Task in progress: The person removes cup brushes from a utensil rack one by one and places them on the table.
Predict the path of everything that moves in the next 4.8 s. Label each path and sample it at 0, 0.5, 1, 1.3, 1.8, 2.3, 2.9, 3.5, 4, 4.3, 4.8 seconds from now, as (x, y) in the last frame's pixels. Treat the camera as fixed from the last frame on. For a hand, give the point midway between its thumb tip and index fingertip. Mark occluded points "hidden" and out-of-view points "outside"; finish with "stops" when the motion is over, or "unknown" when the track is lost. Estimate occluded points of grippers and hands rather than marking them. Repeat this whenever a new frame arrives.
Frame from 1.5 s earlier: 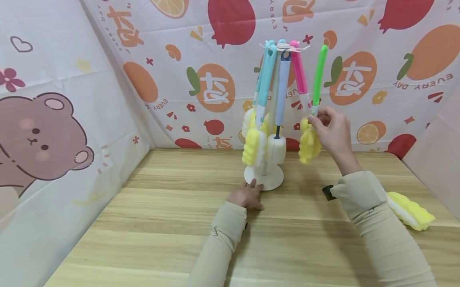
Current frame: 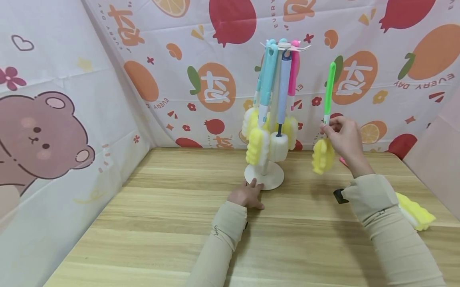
green-handled sponge cup brush: (327, 118) (327, 121) (327, 125) (326, 129) (327, 135) (329, 138) (330, 143) (332, 147) (333, 150) (333, 153) (333, 156)
right hand: (311, 125) (313, 128) (314, 131) (314, 135) (316, 139) (316, 142) (318, 145) (321, 148) (322, 152) (321, 156) (320, 159)

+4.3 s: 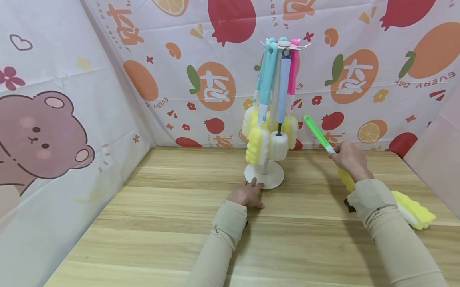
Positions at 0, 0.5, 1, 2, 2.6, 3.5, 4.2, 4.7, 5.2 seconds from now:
green-handled sponge cup brush: (333, 152) (333, 156) (334, 158) (335, 163) (337, 166) (338, 174) (339, 177) stops
right hand: (321, 155) (320, 158) (321, 161) (326, 166) (328, 170) (328, 178) (332, 180) stops

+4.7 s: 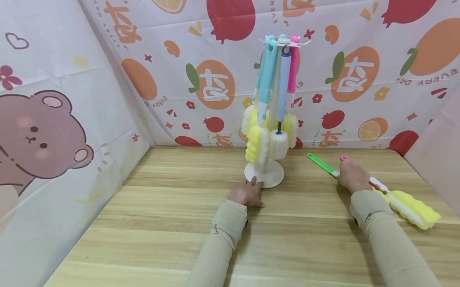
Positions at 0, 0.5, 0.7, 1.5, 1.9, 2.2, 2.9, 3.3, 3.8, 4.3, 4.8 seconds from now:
right hand: (332, 177) (334, 177) (335, 176) (332, 165) (326, 154) (324, 146) (315, 135) (313, 133) (310, 129) (308, 125) (301, 122)

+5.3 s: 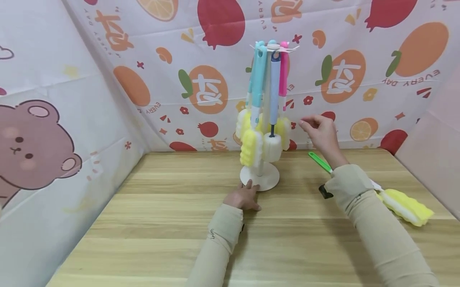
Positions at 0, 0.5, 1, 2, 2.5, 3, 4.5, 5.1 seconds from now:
pink-handled sponge cup brush: (282, 99) (282, 99) (282, 99) (282, 99) (284, 100) (288, 101) (298, 105) (300, 110)
right hand: (289, 121) (283, 118) (282, 116) (271, 108) (269, 110) (275, 110) (285, 112) (287, 117)

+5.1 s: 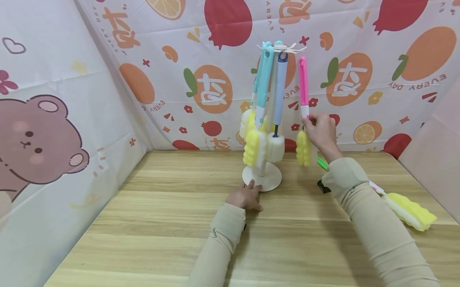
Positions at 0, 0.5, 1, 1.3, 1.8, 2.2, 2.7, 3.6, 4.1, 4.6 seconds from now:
pink-handled sponge cup brush: (305, 112) (304, 116) (305, 120) (306, 123) (307, 127) (308, 131) (308, 134) (309, 144) (308, 149) (308, 155)
right hand: (292, 118) (292, 122) (293, 126) (294, 128) (295, 133) (296, 135) (296, 139) (297, 148) (297, 153) (296, 158)

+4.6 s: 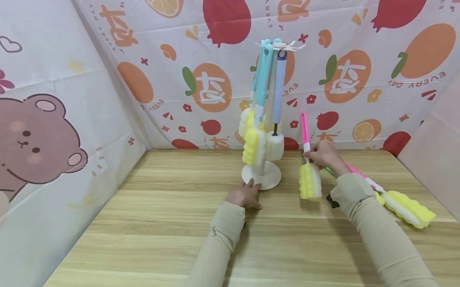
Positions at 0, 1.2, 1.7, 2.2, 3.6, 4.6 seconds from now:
pink-handled sponge cup brush: (307, 153) (307, 169) (307, 173) (306, 177) (305, 183) (309, 184)
right hand: (295, 156) (295, 170) (295, 175) (295, 177) (295, 183) (299, 174)

